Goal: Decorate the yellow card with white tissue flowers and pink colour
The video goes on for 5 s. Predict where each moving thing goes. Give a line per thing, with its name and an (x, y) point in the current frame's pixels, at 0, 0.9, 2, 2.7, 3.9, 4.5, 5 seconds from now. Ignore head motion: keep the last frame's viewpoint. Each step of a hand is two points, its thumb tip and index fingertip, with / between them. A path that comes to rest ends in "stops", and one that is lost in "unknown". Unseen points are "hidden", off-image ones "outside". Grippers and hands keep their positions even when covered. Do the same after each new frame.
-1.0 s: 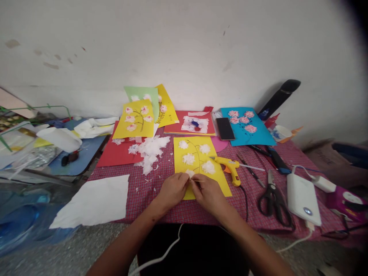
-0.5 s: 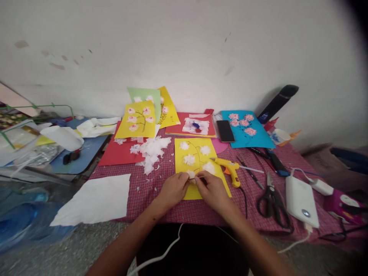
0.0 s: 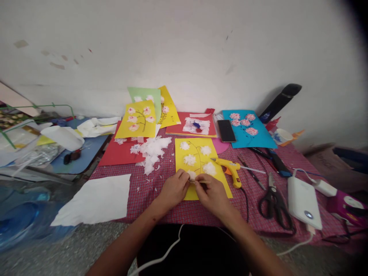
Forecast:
thin wooden stick: (201, 182) (219, 196) (210, 196) (207, 194) (195, 199) (199, 199) (202, 192)
small white tissue piece: hidden hidden (149, 170) (145, 172) (172, 184) (176, 191) (177, 194)
left hand: (187, 180)/(187, 182) (149, 180)/(151, 180) (146, 173)/(148, 171) (144, 172)/(142, 175) (169, 188)/(167, 191) (171, 195)/(173, 195) (176, 196)/(170, 194)
right hand: (198, 183)/(195, 183) (217, 196)/(216, 196) (207, 197)/(206, 197) (205, 197)/(203, 195) (191, 201)/(188, 201) (195, 199)/(192, 200) (200, 190)/(200, 192)

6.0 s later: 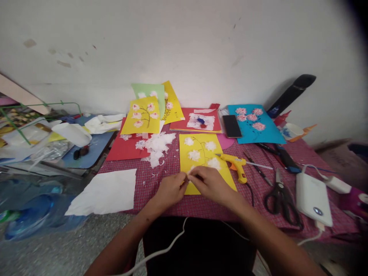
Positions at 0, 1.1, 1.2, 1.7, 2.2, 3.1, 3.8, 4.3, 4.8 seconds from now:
thin wooden stick: (197, 177) hidden hidden hidden (188, 167) (191, 169) (209, 164) (229, 183) (228, 183)
left hand: (187, 181)/(185, 185) (187, 173)/(189, 171) (187, 173)/(188, 170) (186, 174)/(187, 174) (187, 175)/(186, 172) (187, 174)/(188, 170) (187, 176)/(188, 169) (185, 173)/(186, 177) (182, 177)/(185, 175)
right hand: (190, 177)/(190, 182) (186, 168)/(186, 171) (186, 169)/(185, 171) (186, 171)/(188, 174) (190, 169)/(193, 173) (191, 169)/(193, 173) (207, 164)/(205, 168) (224, 183)/(222, 183) (223, 184)/(222, 184)

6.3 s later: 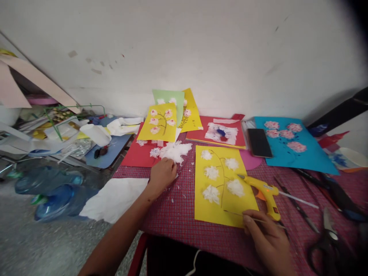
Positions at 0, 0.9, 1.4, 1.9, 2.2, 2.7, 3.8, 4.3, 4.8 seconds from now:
thin wooden stick: (255, 219) (233, 215) (215, 217) (224, 229) (213, 191) (202, 168) (196, 174) (187, 164) (185, 164)
yellow hot glue gun: (265, 189) (265, 189) (265, 189) (265, 189) (265, 189) (265, 189) (270, 189) (254, 163) (215, 166)
small white tissue piece: hidden (178, 181) (188, 196) (197, 223) (200, 199) hidden (200, 183) (198, 180) (196, 178)
left hand: (175, 166)/(173, 168) (175, 180)/(172, 185) (184, 195)/(182, 200) (195, 225)/(197, 227) (199, 203)/(199, 204) (200, 185)/(199, 184) (198, 184)/(192, 182) (198, 180)/(189, 178) (197, 177)/(188, 178)
right hand: (245, 218)/(243, 216) (230, 218)/(224, 209) (210, 218)/(203, 210) (221, 228)/(215, 235) (211, 191)/(212, 200) (203, 173)/(207, 179) (275, 205)/(276, 206) (255, 176)/(262, 180) (224, 176)/(229, 174)

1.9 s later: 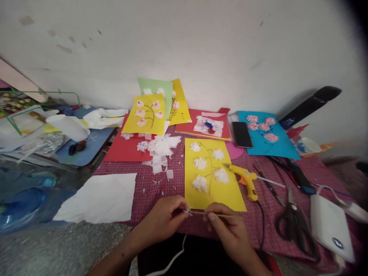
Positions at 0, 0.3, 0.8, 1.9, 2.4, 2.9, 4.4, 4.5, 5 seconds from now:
thin wooden stick: (213, 214) (203, 180) (191, 159) (186, 166) (177, 156) stops
yellow hot glue gun: (245, 175) (245, 175) (245, 175) (249, 175) (240, 152) (207, 159) (200, 164) stops
small white tissue piece: (188, 212) (191, 189) hidden (189, 174) (188, 172) (186, 170) stops
left hand: (186, 214)/(188, 215) (189, 193)/(189, 194) (190, 176)/(188, 175) (187, 175)/(182, 174) (188, 171)/(179, 170) stops
right hand: (210, 213)/(205, 220) (201, 181)/(202, 188) (192, 164)/(196, 170) (254, 188)/(254, 189) (239, 164)/(245, 167) (212, 165)/(217, 163) (205, 164)/(209, 163) stops

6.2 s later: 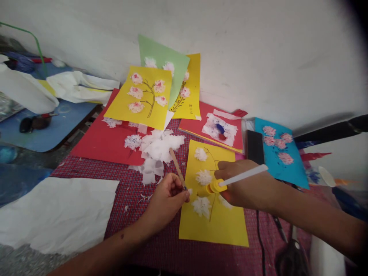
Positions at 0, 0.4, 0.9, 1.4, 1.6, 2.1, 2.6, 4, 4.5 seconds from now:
thin wooden stick: (178, 169) (179, 169) (178, 169) (178, 169) (178, 169) (179, 171) (189, 176) (190, 182) (188, 185)
yellow hot glue gun: (213, 188) (212, 186) (209, 187) (208, 193) (210, 198) (278, 191) hidden (263, 204) (263, 204)
small white tissue piece: (190, 192) (190, 192) (190, 192) (190, 191) (190, 192) (190, 195) (196, 201) (197, 205) (197, 206)
left hand: (191, 193)/(180, 189) (191, 193)/(180, 190) (191, 193)/(180, 190) (191, 193)/(181, 190) (191, 192)/(180, 190) (192, 195)/(180, 191) (194, 202)/(186, 197) (190, 197)/(189, 195) (189, 199)/(192, 192)
right hand: (224, 185)/(223, 184) (221, 185)/(221, 185) (220, 187)/(219, 185) (220, 189)/(220, 188) (221, 188)/(221, 189) (268, 198)/(271, 208) unknown

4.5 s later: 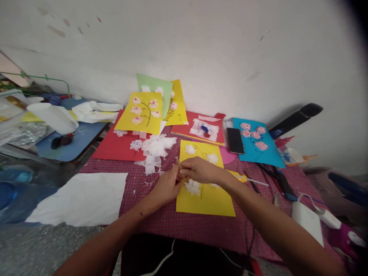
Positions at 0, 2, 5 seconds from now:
thin wooden stick: (179, 168) hidden (236, 221)
left hand: (181, 180)/(184, 174) (162, 212)/(163, 215) (185, 191)/(193, 185)

